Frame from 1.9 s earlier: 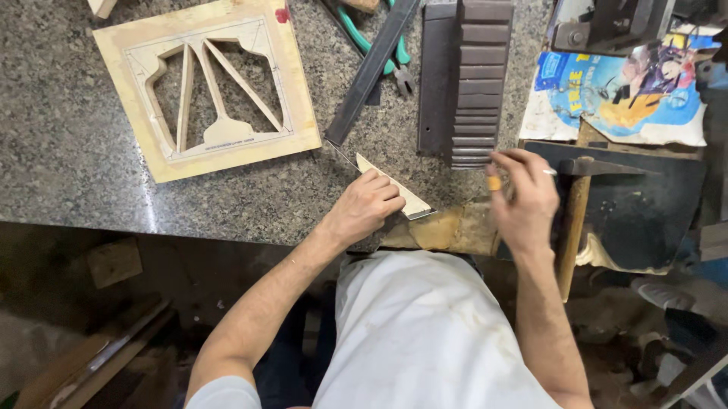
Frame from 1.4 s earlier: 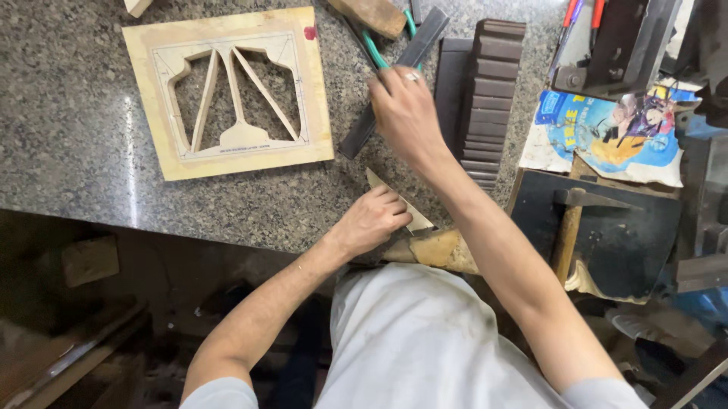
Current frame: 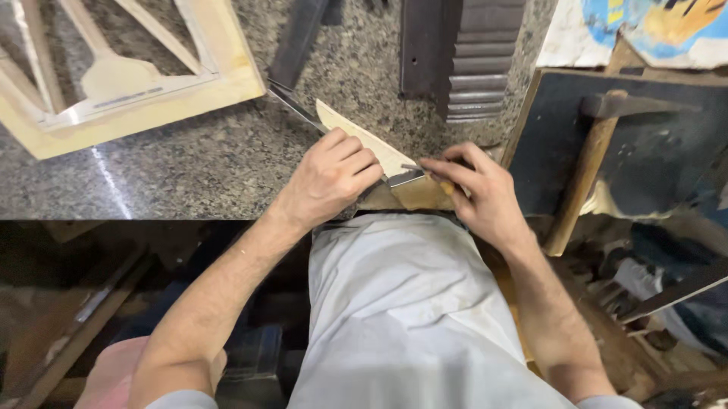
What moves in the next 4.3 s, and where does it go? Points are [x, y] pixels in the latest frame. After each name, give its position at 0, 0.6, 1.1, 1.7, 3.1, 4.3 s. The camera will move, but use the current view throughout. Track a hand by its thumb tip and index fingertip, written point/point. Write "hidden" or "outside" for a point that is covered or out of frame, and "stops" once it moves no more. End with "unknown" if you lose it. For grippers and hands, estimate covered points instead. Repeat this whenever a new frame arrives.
small triangular plywood template: [370, 143] [362, 140] [361, 142] [367, 146] [382, 118] [382, 118]
bent dark steel strip: [384, 182] [379, 181] [380, 180] [379, 185] outside outside
thin metal scriber: [430, 173] [429, 160] [427, 162] [468, 146] hidden [481, 113]
long steel lever of blue bending machine: [680, 292] [680, 292] [680, 292] [680, 292] [659, 261] [613, 280]
left hand: [368, 178]/[375, 168] [366, 178]/[370, 170] [367, 176]/[370, 169] [362, 180]/[366, 174] outside outside
right hand: [445, 182]/[426, 160] [443, 180]/[407, 162] [445, 182]/[403, 165] [458, 164]/[444, 141] [624, 288]/[640, 293] [613, 328]/[617, 332]

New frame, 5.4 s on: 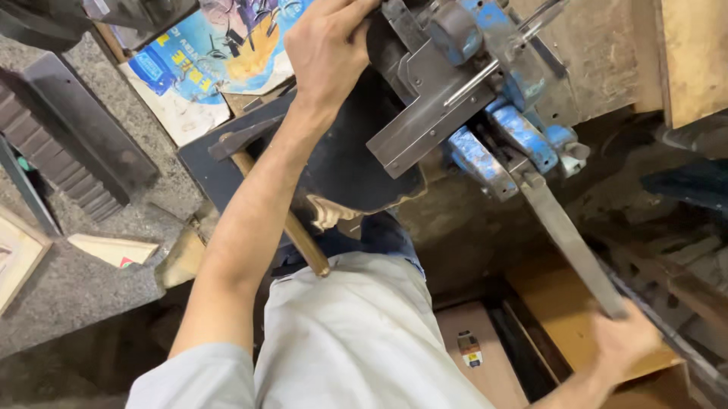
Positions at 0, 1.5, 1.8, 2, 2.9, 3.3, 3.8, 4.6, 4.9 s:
small triangular plywood template: [116, 251] [116, 251] [116, 251] [116, 251] [114, 272] stops
bent dark steel strip: hidden [125, 284] [113, 322] [109, 313] [61, 322] [62, 325] [62, 325] [49, 317] [66, 284]
long steel lever of blue bending machine: [572, 244] [521, 233] stops
left hand: [361, 22]/[368, 4] [172, 271]/[177, 234] [155, 313]/[145, 305] [142, 311]/[138, 305] [131, 287]/[122, 278] [137, 286]/[123, 276] [137, 287]/[123, 276] [112, 304]/[110, 289] [92, 274]/[98, 264]
right hand: [601, 307]/[615, 306] [207, 235]/[173, 225] [187, 290]/[166, 288] [179, 284]/[155, 280] [161, 273]/[134, 268] [162, 271]/[136, 268] [162, 271]/[136, 269] [118, 282]/[81, 285] [147, 291]/[154, 274]

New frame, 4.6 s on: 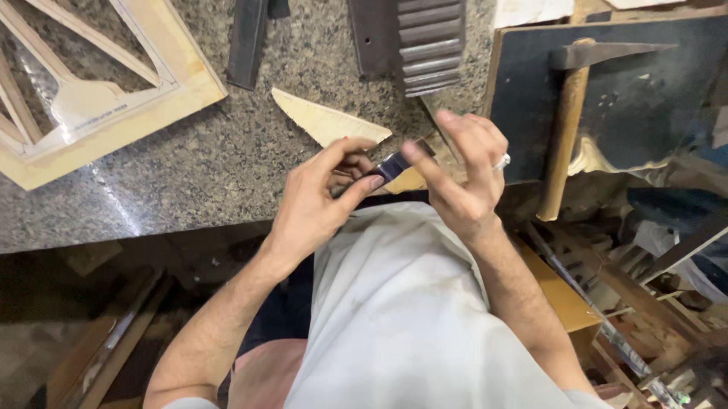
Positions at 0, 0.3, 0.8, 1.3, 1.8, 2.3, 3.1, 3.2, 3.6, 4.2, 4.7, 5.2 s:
small triangular plywood template: [328, 123] [328, 123] [328, 123] [328, 123] [328, 123] [328, 123] [328, 123] [328, 123] [328, 123] [328, 123] [306, 113] [307, 101]
bent dark steel strip: [384, 173] [426, 132] [436, 123] [432, 116] [434, 116] [438, 117] [438, 117] [438, 117] [432, 111] [356, 157] [330, 157] [334, 147]
long flat steel bar: [248, 36] [248, 36] outside [417, 51] [421, 81] [421, 88] [420, 99] [410, 68] outside [195, 41] stops
wooden-handled hammer with pointed head: [568, 119] [568, 119] [568, 119] [568, 119] [568, 119] [571, 130] [543, 157] [544, 148] [538, 141] stops
left hand: [377, 182]/[373, 159] [427, 131]/[423, 119] [276, 8]/outside [336, 102]/[346, 78] [341, 101]/[342, 80] [332, 108]/[341, 93] [344, 103]/[342, 89] [331, 84]/[321, 79] [271, 3]/outside [343, 173]/[351, 145] [312, 162]/[320, 148] [320, 166]/[325, 145]
right hand: [426, 156]/[416, 141] [420, 181]/[416, 161] [438, 149]/[421, 159] [435, 145]/[418, 158] [442, 147]/[430, 150] [562, 131]/[566, 96] [526, 182]/[562, 137] [539, 159]/[565, 117] [435, 117]/[445, 101] [433, 146]/[434, 124] [385, 152]/[367, 118] [380, 154]/[372, 123]

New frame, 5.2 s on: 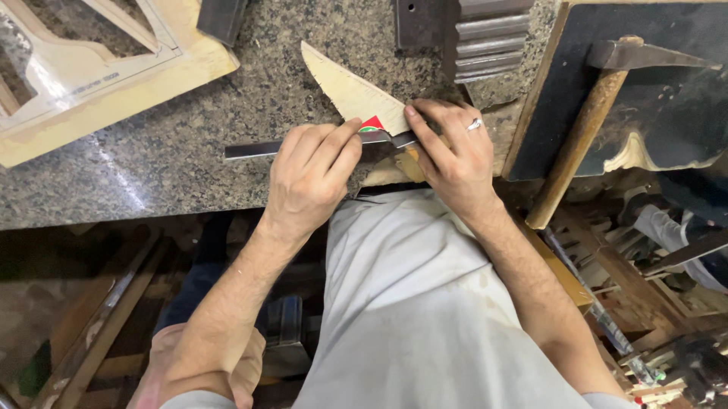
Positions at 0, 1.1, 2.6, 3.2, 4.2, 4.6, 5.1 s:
bent dark steel strip: [366, 137] [376, 134] outside outside outside outside [667, 221]
long steel lever of blue bending machine: [688, 252] [688, 252] [627, 245] [625, 242] [621, 229] [660, 227] [706, 233]
left hand: [346, 156]/[355, 133] [350, 150]/[360, 125] outside outside outside outside [620, 205]/[614, 174]
right hand: [413, 143]/[409, 108] [412, 130]/[408, 106] [658, 302]/[669, 303] [645, 293]/[650, 292] [622, 275]/[626, 276] [657, 266]/[675, 267] [695, 158]/outside

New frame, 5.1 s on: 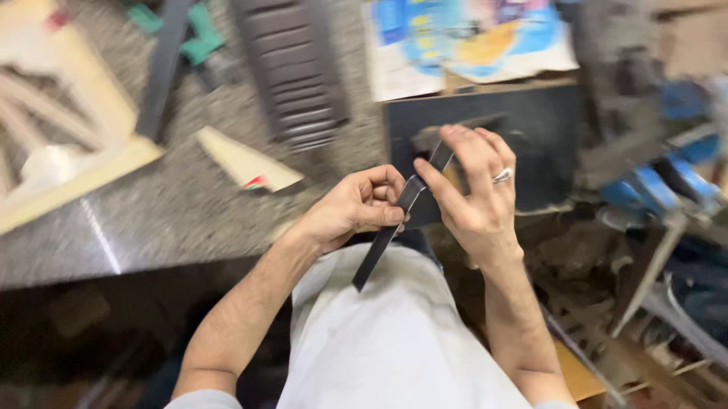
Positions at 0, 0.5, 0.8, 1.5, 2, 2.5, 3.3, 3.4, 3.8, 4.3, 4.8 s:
small triangular plywood template: [247, 164] [241, 142] [227, 130] [227, 139] [226, 141] [226, 146] [279, 172] [291, 171] [309, 175] [301, 174] [294, 174]
bent dark steel strip: [398, 210] [259, 182] [248, 158] [258, 164] [261, 167] [242, 168] [268, 185] [283, 192] [292, 166] [286, 177] [278, 178]
left hand: [404, 213]/[403, 193] [246, 194]/[247, 184] [240, 171]/[237, 162] [253, 164]/[247, 138] [251, 162]/[247, 139] [238, 169]/[234, 134] [269, 170]/[260, 140] [280, 174]/[277, 149] [298, 184]/[295, 144] [275, 179]/[282, 146] [285, 194]/[276, 140]
right hand: [437, 174]/[426, 153] [296, 186]/[290, 158] [281, 173]/[272, 131] [280, 169]/[268, 143] [288, 165]/[265, 144] [270, 179]/[265, 133] [324, 210]/[329, 159] [333, 211]/[340, 161] [351, 224]/[362, 172] [352, 221]/[371, 168] [347, 219]/[364, 168]

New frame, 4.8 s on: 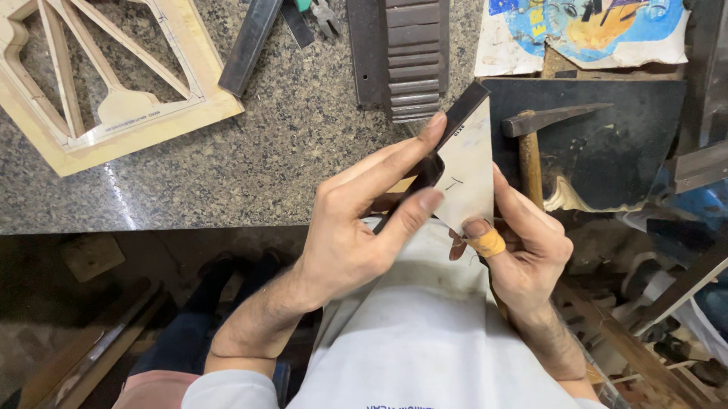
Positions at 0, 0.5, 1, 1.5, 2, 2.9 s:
small triangular plywood template: [466, 170] [486, 147] [505, 157] stops
bent dark steel strip: [428, 173] [408, 144] [515, 173] [400, 226] [292, 272] [307, 233]
wooden-handled hammer with pointed head: [530, 168] [530, 168] [540, 180] [557, 173] stops
left hand: [431, 192]/[436, 128] [404, 154]/[410, 120] [508, 191]/[515, 178] [407, 230]/[404, 218] [298, 273]/[299, 263] [309, 240]/[314, 232]
right hand: [465, 221]/[488, 165] [486, 170]/[497, 145] [525, 185]/[552, 173] [467, 168]/[491, 123] [431, 171]/[439, 142] [381, 107]/[445, 58]

